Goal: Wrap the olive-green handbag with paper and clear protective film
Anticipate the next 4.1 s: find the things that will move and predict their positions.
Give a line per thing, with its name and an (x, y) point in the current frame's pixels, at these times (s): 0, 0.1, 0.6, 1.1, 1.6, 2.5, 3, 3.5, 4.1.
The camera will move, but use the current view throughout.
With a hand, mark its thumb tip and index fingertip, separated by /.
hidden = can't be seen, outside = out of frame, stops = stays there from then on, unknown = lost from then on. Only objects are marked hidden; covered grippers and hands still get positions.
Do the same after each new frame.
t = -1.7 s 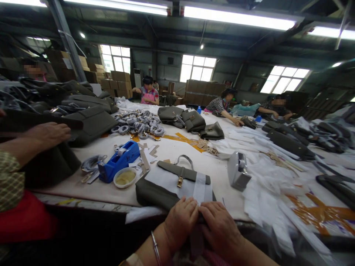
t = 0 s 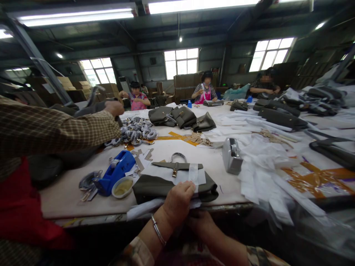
olive-green handbag: (175, 184) (175, 184) (174, 182) (173, 182) (169, 183) stops
translucent white wrapping strip: (194, 185) (194, 185) (193, 187) (191, 193) (192, 188) (192, 188) (191, 181) stops
left hand: (187, 197)/(197, 187) (187, 198)/(197, 187) (191, 195)/(196, 187) (191, 195)/(197, 187) (192, 197)/(196, 187) (192, 197)/(195, 192) (191, 196)/(195, 189) (188, 208)/(195, 188) (191, 193)/(194, 187)
right hand: (184, 219)/(185, 224) (196, 224)/(194, 226) (200, 217)/(197, 221) (197, 239)/(196, 243) (197, 196)/(193, 193) (199, 200)/(196, 194) (195, 194)/(191, 187) (196, 196)/(192, 190) (196, 193)/(189, 185)

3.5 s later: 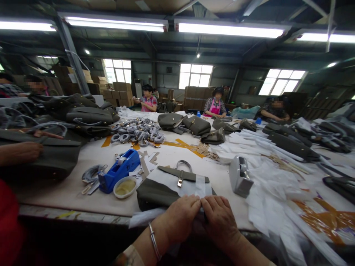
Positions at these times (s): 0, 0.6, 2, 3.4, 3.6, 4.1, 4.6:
translucent white wrapping strip: (200, 192) (200, 191) (200, 200) (199, 200) (198, 195) (199, 194) (201, 194)
left hand: (194, 223)/(204, 203) (199, 208)/(203, 202) (200, 218)/(203, 212) (199, 231)/(199, 223) (198, 227)/(201, 221) (194, 213)/(196, 222) (195, 211)/(197, 219)
right hand: (204, 212)/(200, 205) (205, 208)/(199, 198) (201, 251)/(196, 245) (201, 231)/(194, 231) (202, 217)/(198, 224) (198, 205)/(205, 216) (198, 202)/(203, 209)

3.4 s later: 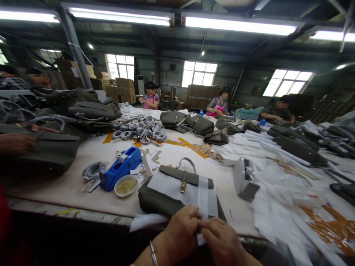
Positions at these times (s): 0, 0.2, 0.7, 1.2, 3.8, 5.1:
piece of clear tape: hidden hidden hidden hidden (239, 186) (203, 207)
left hand: (203, 236)/(203, 228) (202, 233)/(206, 226) (198, 217)/(200, 226) (199, 215)/(201, 224) unknown
right hand: (206, 238)/(199, 237) (207, 223)/(202, 229) (202, 209)/(209, 220) (202, 205)/(207, 213) (238, 193)/(235, 192) (215, 214)/(209, 190)

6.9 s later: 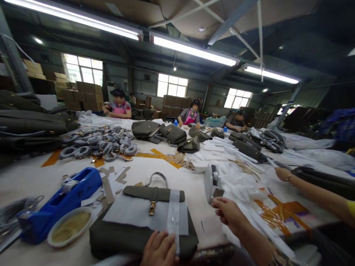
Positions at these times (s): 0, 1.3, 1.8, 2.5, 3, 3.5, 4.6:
olive-green handbag: (146, 223) (146, 221) (146, 221) (150, 229) (152, 225) (158, 216) (158, 215)
translucent white wrapping strip: (174, 219) (174, 219) (173, 218) (174, 220) (174, 218) (179, 204) (179, 204)
piece of clear tape: (214, 195) (174, 225) hidden hidden hidden hidden hidden
left hand: (175, 256)/(177, 246) (173, 252)/(177, 243) (172, 252)/(176, 246) (110, 262)/(120, 228) (107, 250)/(122, 224) (121, 253)/(130, 235) (113, 259)/(128, 231)
right hand: (213, 202)/(214, 203) (178, 236)/(173, 222) (178, 237)/(174, 219) (180, 265)/(169, 238) (183, 251)/(170, 233) (159, 245)/(145, 226) (140, 243)/(131, 233)

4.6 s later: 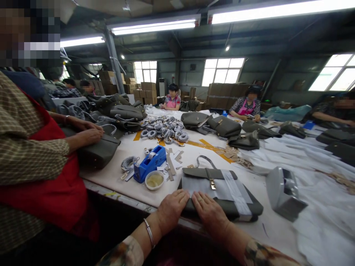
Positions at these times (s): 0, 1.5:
left hand: (182, 208)/(190, 195) (189, 203)/(195, 196)

